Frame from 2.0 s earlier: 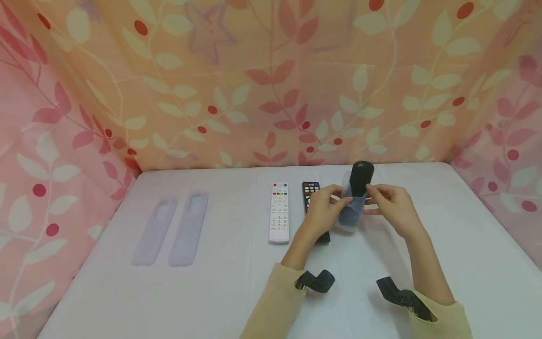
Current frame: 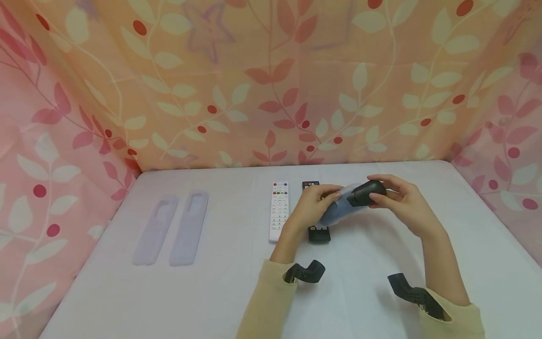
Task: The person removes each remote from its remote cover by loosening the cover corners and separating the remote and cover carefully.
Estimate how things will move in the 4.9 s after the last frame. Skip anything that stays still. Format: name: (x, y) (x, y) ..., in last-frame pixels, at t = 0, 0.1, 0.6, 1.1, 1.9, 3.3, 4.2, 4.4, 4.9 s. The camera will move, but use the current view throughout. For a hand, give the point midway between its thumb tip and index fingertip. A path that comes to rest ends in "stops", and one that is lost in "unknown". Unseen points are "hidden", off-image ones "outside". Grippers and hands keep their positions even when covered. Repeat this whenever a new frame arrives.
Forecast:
black remote with dark buttons: (353, 200) (352, 200) (352, 195) (353, 193) (355, 192) (355, 189) stops
translucent silicone remote cover: (341, 205) (341, 204) (338, 198) (339, 196) (339, 193) stops
left hand: (342, 192) (342, 192) (332, 189) (322, 191) (315, 189) (310, 186) stops
right hand: (367, 190) (367, 190) (371, 186) (373, 185) (375, 183) (377, 182) stops

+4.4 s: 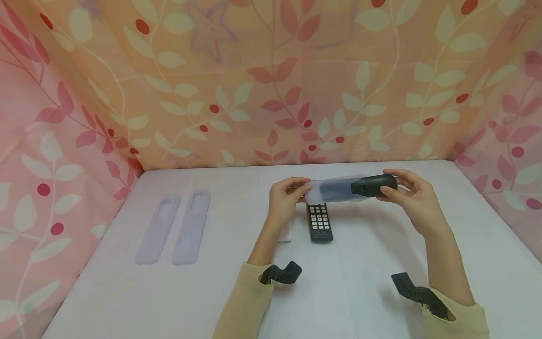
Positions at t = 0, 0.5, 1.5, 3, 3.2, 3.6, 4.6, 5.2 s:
black remote with dark buttons: (358, 188) (360, 188) (363, 188) (370, 186) (370, 185) (371, 185) (374, 184) (376, 184)
left hand: (310, 185) (310, 184) (308, 183) (304, 182) (304, 182) (303, 182) stops
right hand: (382, 182) (383, 181) (387, 181) (393, 179) (394, 179) (395, 179) (399, 178) (399, 177)

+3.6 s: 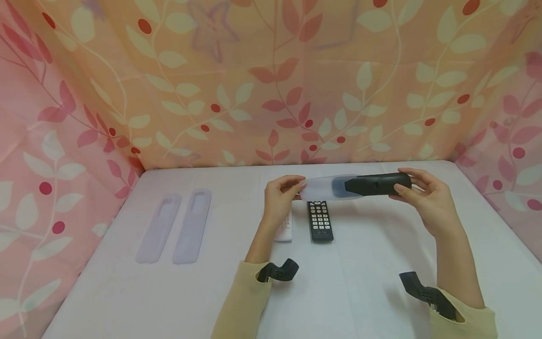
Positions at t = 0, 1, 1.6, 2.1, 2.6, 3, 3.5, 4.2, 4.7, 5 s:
translucent silicone remote cover: (335, 188) (332, 187) (331, 187) (330, 187) (330, 195) (323, 207) (319, 217) (316, 212) (310, 207) (308, 204)
left hand: (304, 182) (302, 181) (301, 180) (300, 181) (310, 189) (320, 198) (325, 202) (321, 199) (313, 195) (308, 193)

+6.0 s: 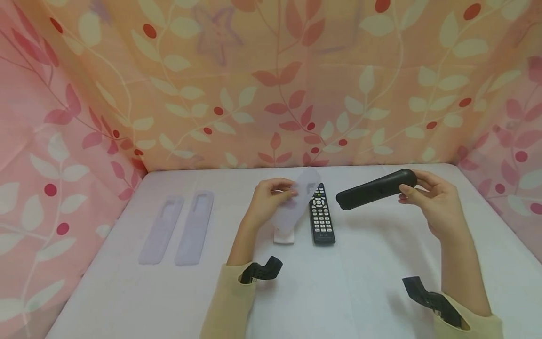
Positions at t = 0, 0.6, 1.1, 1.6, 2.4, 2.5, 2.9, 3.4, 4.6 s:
black remote with dark buttons: (377, 189) (378, 185) (375, 184) (370, 183) (368, 187) (366, 187) (363, 190) (361, 193) (357, 204)
translucent silicone remote cover: (296, 201) (274, 204) (267, 207) (257, 208) (242, 211) (241, 211) (239, 212) (235, 214) (232, 218)
left hand: (295, 190) (272, 193) (264, 197) (252, 198) (239, 200) (238, 200) (235, 201) (231, 203) (224, 211)
right hand: (401, 181) (398, 177) (392, 179) (382, 185) (381, 185) (378, 187) (375, 189) (371, 193) (367, 213)

